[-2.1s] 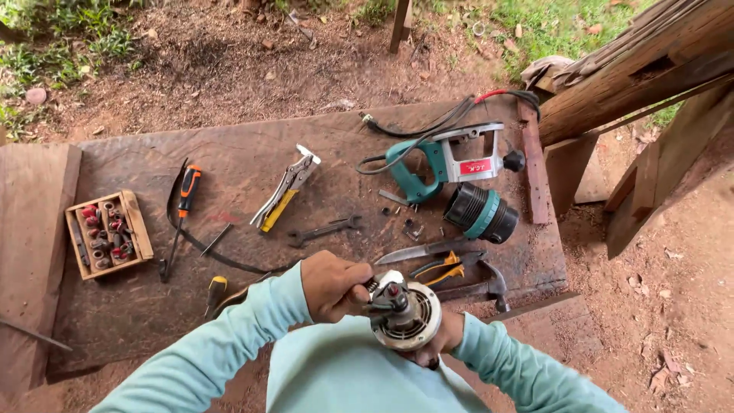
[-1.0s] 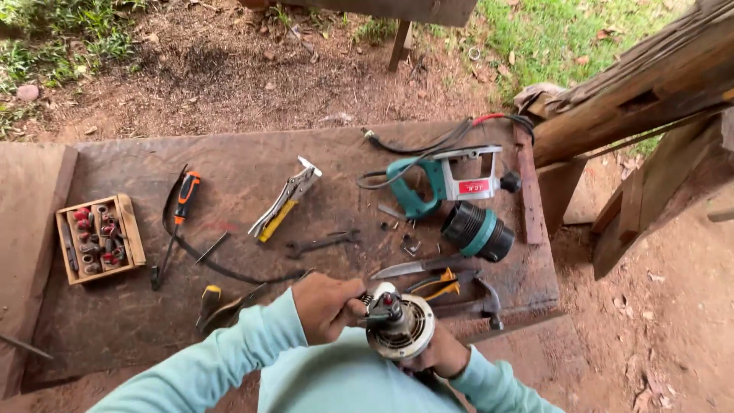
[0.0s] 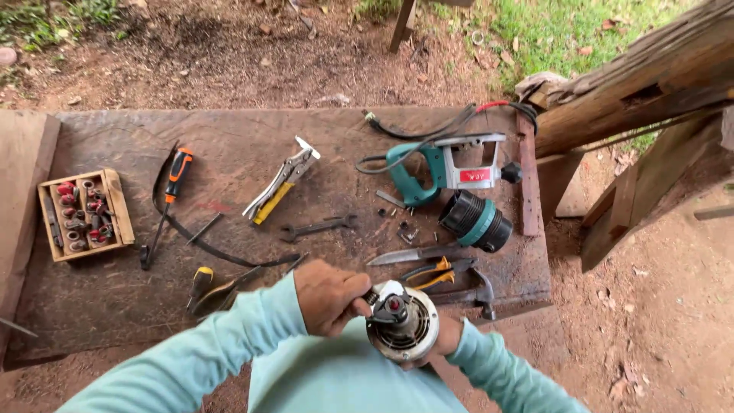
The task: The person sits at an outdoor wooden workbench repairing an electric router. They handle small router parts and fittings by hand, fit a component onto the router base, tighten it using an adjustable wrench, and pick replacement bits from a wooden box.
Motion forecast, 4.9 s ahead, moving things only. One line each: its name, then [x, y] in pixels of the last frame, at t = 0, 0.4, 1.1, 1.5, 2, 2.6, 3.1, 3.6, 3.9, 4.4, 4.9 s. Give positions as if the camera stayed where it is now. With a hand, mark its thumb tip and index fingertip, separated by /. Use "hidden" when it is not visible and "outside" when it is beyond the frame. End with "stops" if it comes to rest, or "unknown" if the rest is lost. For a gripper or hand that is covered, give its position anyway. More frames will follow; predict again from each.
router motor unit with round metal end plate: [403, 326] [408, 311] [406, 312] [402, 308] [400, 306] [396, 312] [398, 326] [394, 305] [398, 302] [399, 327] [404, 305]
left hand: [365, 312]/[354, 299] [363, 311]/[345, 303] [369, 321]/[346, 318] [364, 316]/[344, 313] [363, 310]/[344, 309] [362, 310]/[350, 304] [361, 310]/[363, 292] [363, 298]/[347, 298] [367, 294]/[351, 298] [363, 306]/[360, 292] [373, 294]/[355, 294]
right hand: [408, 372]/[376, 331] [386, 336]/[395, 296] [380, 328]/[376, 299] [377, 327]/[385, 283] [375, 326]/[377, 295] [373, 332]/[371, 300] [394, 367]/[368, 332] [378, 340]/[377, 310] [377, 333]/[380, 297] [400, 373]/[372, 310] [383, 337]/[385, 296]

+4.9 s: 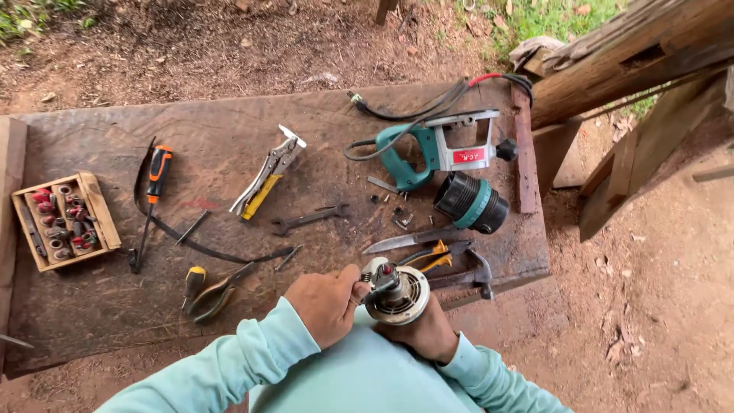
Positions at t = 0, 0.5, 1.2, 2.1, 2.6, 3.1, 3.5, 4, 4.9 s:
router motor unit with round metal end plate: [398, 296] [403, 326] [402, 312] [404, 293] [397, 296] [394, 295] [393, 290] [380, 285] [381, 289]
silver adjustable wrench: [351, 286] [356, 294] [353, 296] [313, 280] [340, 309] [342, 310] [342, 311] stops
left hand: [364, 288]/[347, 289] [362, 305]/[357, 291] [356, 305]/[346, 296] [333, 281]/[318, 281] [355, 311]/[333, 309] [359, 315]/[340, 308] [362, 319]/[341, 309] [359, 323]/[340, 313] [362, 326]/[342, 314]
right hand: [378, 329]/[378, 288] [416, 377]/[377, 333] [386, 341]/[374, 321] [386, 319]/[391, 286] [373, 313]/[374, 279] [366, 316]/[363, 287] [370, 313]/[372, 272] [357, 307]/[359, 267] [357, 303]/[358, 276]

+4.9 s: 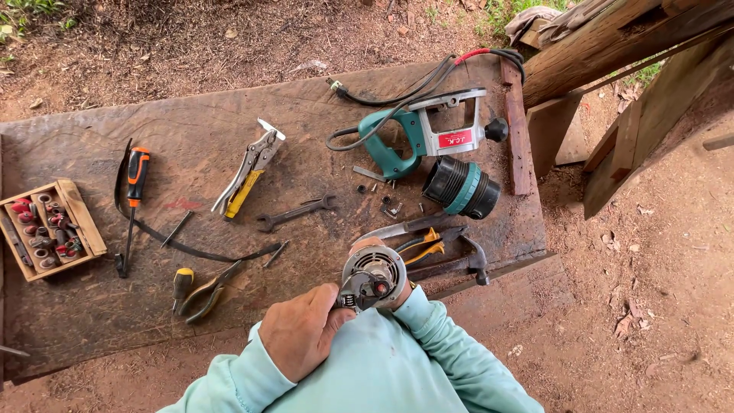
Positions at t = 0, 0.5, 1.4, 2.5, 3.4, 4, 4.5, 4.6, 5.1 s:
router motor unit with round metal end plate: [376, 276] [380, 277] [375, 273] [384, 298] [384, 277] [391, 288] [391, 275] [393, 279] [395, 288]
silver adjustable wrench: [335, 306] [331, 303] [325, 281] [340, 272] [337, 272] [345, 267] stops
left hand: [352, 316]/[332, 304] [348, 311]/[331, 299] [337, 284]/[328, 284] [344, 279]/[344, 267] [350, 272]/[335, 275] [354, 272]/[353, 263] [352, 263]/[341, 263] [352, 265]/[341, 262] [356, 272]/[348, 263]
right hand: [352, 291]/[352, 264] [360, 302]/[358, 264] [358, 300]/[357, 263] [385, 343]/[361, 320] [375, 309]/[369, 286] [390, 337]/[363, 301] [371, 310]/[372, 272] [379, 316]/[372, 279] [393, 334]/[370, 307]

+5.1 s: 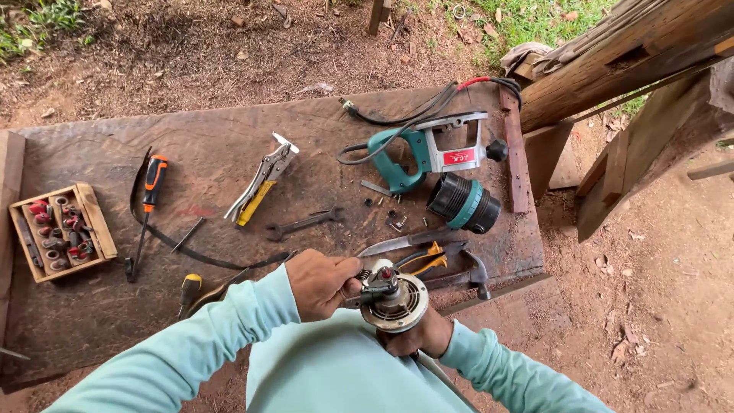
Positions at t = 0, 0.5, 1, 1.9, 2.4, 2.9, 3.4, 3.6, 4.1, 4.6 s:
router motor unit with round metal end plate: [396, 303] [392, 307] [395, 299] [396, 303] [402, 308] [402, 294] [384, 291] stops
silver adjustable wrench: [352, 276] [348, 279] [352, 284] [355, 276] [350, 288] [292, 278] [297, 262] stops
left hand: [358, 286]/[351, 277] [349, 289]/[350, 280] [364, 283]/[345, 286] [361, 284]/[348, 279] [356, 293]/[345, 285] [310, 281]/[300, 273] [366, 309]/[363, 280] [356, 303]/[359, 280] [332, 294]/[343, 282] [335, 303]/[349, 284]
right hand: [393, 349]/[371, 322] [390, 351]/[366, 307] [375, 333]/[373, 294] [386, 351]/[378, 326] [391, 345]/[383, 294] [388, 309]/[396, 275] [377, 293]/[384, 270] [376, 295]/[386, 270] [383, 292]/[390, 271] [382, 290]/[392, 270]

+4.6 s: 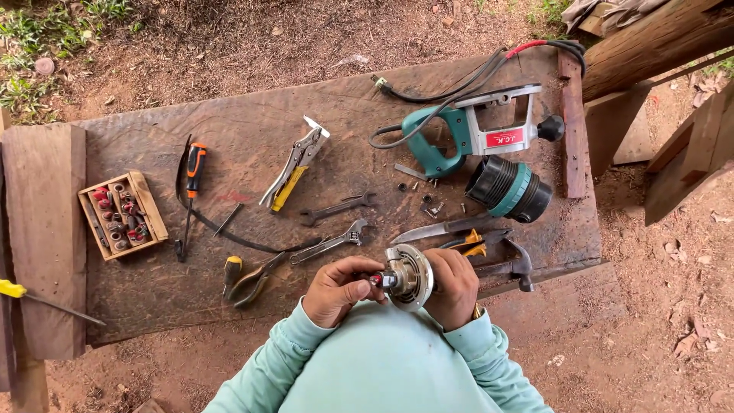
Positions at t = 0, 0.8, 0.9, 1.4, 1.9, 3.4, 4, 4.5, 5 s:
router motor unit with round metal end plate: [409, 278] [409, 279] [407, 279] [397, 279] [396, 280] [401, 274] [365, 288] [381, 315] [353, 310]
left hand: [363, 286]/[378, 268] [364, 282]/[379, 275] [369, 289]/[381, 277] [365, 278]/[373, 273] [355, 260]/[363, 273] [357, 268]/[358, 264] [278, 282]/[281, 271] [223, 303]/[231, 296] [170, 254]/[166, 261]
right hand: [412, 274]/[422, 254] [412, 275]/[420, 252] [406, 277]/[414, 253] [383, 295]/[387, 261] [406, 315]/[384, 281] [412, 298]/[396, 274] [368, 317]/[366, 292] [406, 322]/[393, 295] [379, 317]/[362, 285]

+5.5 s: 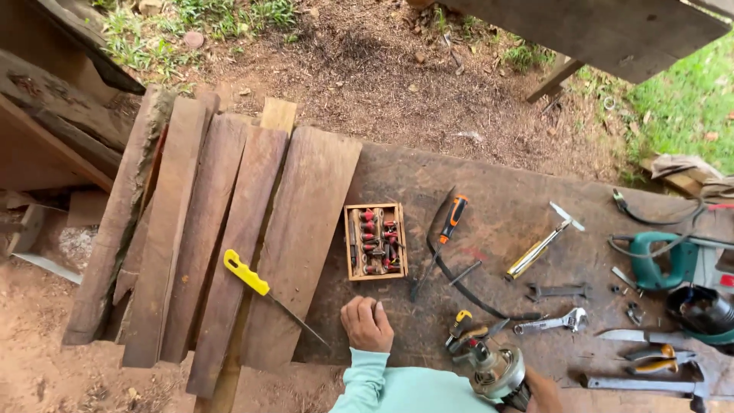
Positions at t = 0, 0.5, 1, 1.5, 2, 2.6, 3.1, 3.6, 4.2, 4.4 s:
router motor unit with round metal end plate: [499, 374] [503, 358] [495, 347] [490, 325] [497, 323] [500, 321] [490, 326] [482, 333] stops
small dark router bit: hidden hidden hidden hidden [467, 290] [471, 292] [462, 282] [356, 234] hidden hidden
left hand: [378, 306]/[372, 303] [357, 269]/[349, 270] [374, 236]/[376, 225] [364, 258]/[367, 243] [457, 277]/[456, 276] [470, 298]/[463, 282] [460, 292]/[458, 274] [355, 234]/[353, 226] [370, 253]/[371, 243] [368, 256]/[371, 248]
right hand: [503, 400]/[508, 360] [498, 388]/[503, 351] [491, 372]/[498, 343] [491, 353]/[482, 326] [498, 352]/[485, 324] [498, 350]/[488, 323] [484, 354]/[478, 331] [477, 360]/[473, 340] stops

